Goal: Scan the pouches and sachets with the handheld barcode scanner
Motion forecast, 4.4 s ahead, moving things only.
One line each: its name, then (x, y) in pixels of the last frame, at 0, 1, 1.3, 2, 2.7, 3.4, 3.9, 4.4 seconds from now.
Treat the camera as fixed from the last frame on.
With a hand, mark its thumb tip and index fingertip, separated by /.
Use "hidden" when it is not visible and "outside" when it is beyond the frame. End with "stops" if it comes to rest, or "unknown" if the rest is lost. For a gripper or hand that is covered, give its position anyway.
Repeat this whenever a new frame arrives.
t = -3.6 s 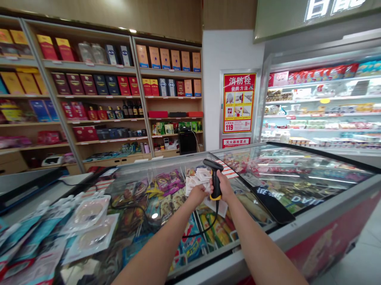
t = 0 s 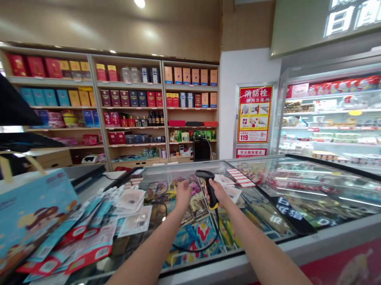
black and yellow barcode scanner: (209, 185) (234, 177) (233, 177) (228, 185) (226, 187) (173, 195) (154, 203) (200, 190)
small white sachet: hidden (218, 180) (216, 172) (205, 170) (205, 173) (145, 183) (126, 201) (129, 199)
left hand: (191, 186)/(189, 182) (219, 181)/(215, 177) (212, 174)/(211, 173) (202, 175)/(202, 174) (202, 176)/(201, 174) (139, 188)/(140, 186) (115, 205)/(116, 199) (182, 187)/(182, 186)
right hand: (207, 177)/(206, 187) (234, 172)/(231, 177) (234, 171)/(230, 178) (225, 178)/(224, 185) (223, 179)/(221, 185) (170, 186)/(169, 199) (150, 193)/(149, 204) (198, 181)/(196, 193)

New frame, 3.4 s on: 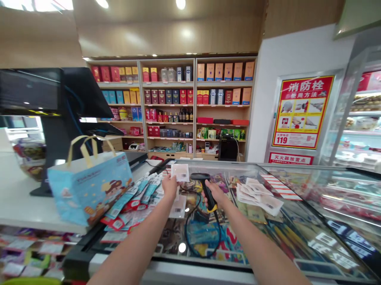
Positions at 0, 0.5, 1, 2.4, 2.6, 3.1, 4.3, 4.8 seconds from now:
black and yellow barcode scanner: (206, 188) (190, 192) (234, 189) (272, 190) (270, 190) (265, 193) (202, 192) (187, 193)
small white sachet: (180, 173) (165, 185) (168, 184) (168, 184) (168, 184) (168, 184) hidden hidden
small white sachet: hidden hidden hidden (243, 174) (237, 171) (236, 172) hidden (163, 183)
left hand: (175, 176)/(175, 174) (157, 187)/(158, 181) (213, 183)/(213, 182) (238, 175)/(237, 175) (232, 174)/(231, 172) (232, 175)/(232, 173) unknown
right hand: (204, 179)/(202, 191) (187, 183)/(184, 192) (232, 180)/(229, 191) (271, 181)/(265, 187) (269, 181)/(264, 189) (263, 185)/(259, 190) (200, 182)/(198, 193) (184, 183)/(181, 192)

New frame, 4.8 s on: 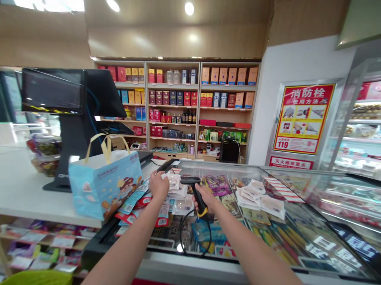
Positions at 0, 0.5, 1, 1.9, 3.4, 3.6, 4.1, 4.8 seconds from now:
black and yellow barcode scanner: (196, 192) (235, 191) (267, 190) (265, 191) (213, 190) (195, 191) (205, 190) (263, 188)
small white sachet: hidden hidden (252, 186) (238, 172) (186, 172) (170, 176) stops
left hand: (165, 177)/(165, 173) (215, 182)/(215, 179) (251, 185)/(242, 179) (234, 173)/(233, 172) (182, 173)/(181, 171) (166, 175)/(165, 173) (170, 176)/(170, 171) (250, 191)/(241, 185)
right hand: (194, 182)/(191, 190) (233, 182)/(231, 193) (267, 181)/(262, 188) (265, 183)/(260, 190) (211, 181)/(207, 191) (194, 182)/(189, 189) (204, 181)/(200, 190) (262, 181)/(257, 188)

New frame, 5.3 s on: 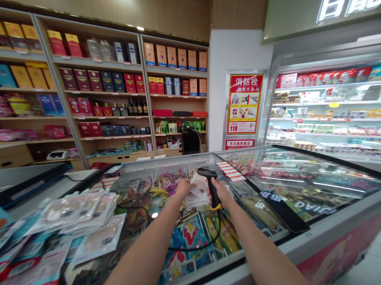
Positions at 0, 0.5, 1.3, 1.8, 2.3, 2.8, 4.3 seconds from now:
black and yellow barcode scanner: (211, 184) (209, 188) (208, 190) (162, 199) (93, 224) (126, 213) (208, 193)
small white sachet: (199, 184) (186, 170) (187, 171) (142, 176) (58, 207) (57, 213) (57, 213)
left hand: (193, 185)/(191, 186) (178, 175)/(178, 178) (178, 175)/(179, 177) (127, 184)/(128, 184) (34, 217)/(42, 214) (89, 199)/(94, 191) (174, 179)/(175, 181)
right hand: (211, 176)/(208, 183) (207, 180)/(206, 188) (205, 181)/(202, 188) (159, 189)/(159, 205) (87, 212)/(86, 225) (121, 200)/(122, 216) (204, 184)/(203, 192)

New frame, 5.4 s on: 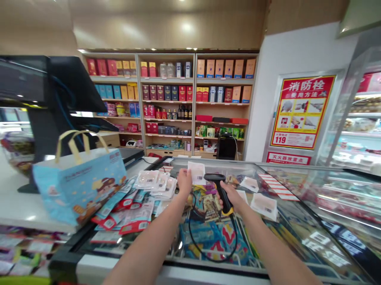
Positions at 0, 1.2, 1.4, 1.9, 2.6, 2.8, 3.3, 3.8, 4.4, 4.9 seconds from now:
black and yellow barcode scanner: (220, 189) (205, 190) (226, 190) (257, 191) (254, 197) (254, 196) (247, 194) (199, 186) (161, 186) (190, 185)
small white sachet: (196, 173) (146, 177) (146, 177) (146, 177) (146, 177) (146, 177) (146, 177) (146, 177) hidden hidden
small white sachet: (241, 196) (241, 196) (241, 196) (239, 184) (225, 176) (226, 176) (224, 177) (178, 168) (144, 179) (144, 176)
left hand: (188, 170)/(188, 172) (184, 177)/(184, 172) (211, 186)/(209, 183) (235, 192)/(231, 186) (221, 180)/(222, 178) (221, 180)/(222, 178) (219, 180)/(220, 179) (172, 172)/(173, 169) (136, 180)/(136, 176) (165, 174)/(166, 171)
right hand: (218, 181)/(216, 192) (204, 181)/(200, 192) (225, 182)/(222, 193) (256, 182)/(253, 188) (251, 187)/(248, 194) (251, 187)/(248, 194) (244, 185)/(240, 191) (196, 177)/(196, 188) (157, 178)/(158, 185) (187, 176)/(187, 187)

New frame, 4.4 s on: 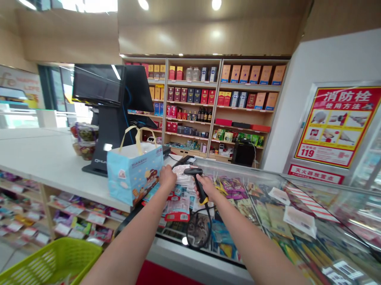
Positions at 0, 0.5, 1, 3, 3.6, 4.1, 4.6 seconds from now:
black and yellow barcode scanner: (198, 181) (224, 185) (293, 200) (281, 202) (220, 184) (199, 182) (224, 187)
small white sachet: (299, 221) (299, 221) hidden (252, 179) (196, 164) (182, 170) (180, 170)
left hand: (173, 173)/(172, 169) (199, 172)/(199, 168) (275, 206)/(268, 202) (248, 182)/(247, 180) (193, 166)/(190, 163) (175, 171)/(175, 163) (204, 171)/(205, 165)
right hand: (195, 174)/(195, 180) (222, 176)/(221, 186) (290, 191)/(287, 199) (277, 192)/(275, 200) (218, 175)/(216, 183) (195, 174)/(194, 180) (222, 178)/(221, 188)

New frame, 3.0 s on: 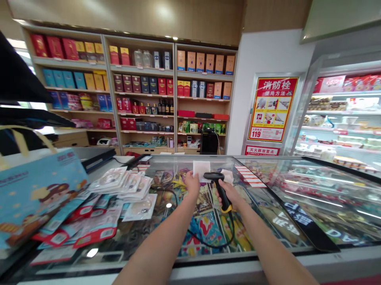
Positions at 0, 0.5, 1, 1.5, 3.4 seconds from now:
black and yellow barcode scanner: (220, 188) (156, 186) (129, 190) (163, 188) (238, 177)
small white sachet: (202, 170) (134, 167) (116, 178) stops
left hand: (197, 174)/(196, 172) (127, 172)/(125, 167) (103, 182)/(103, 172) (142, 174)/(144, 167) unknown
right hand: (217, 179)/(216, 187) (152, 176)/(152, 186) (123, 181)/(124, 188) (161, 178)/(160, 190) (237, 173)/(236, 178)

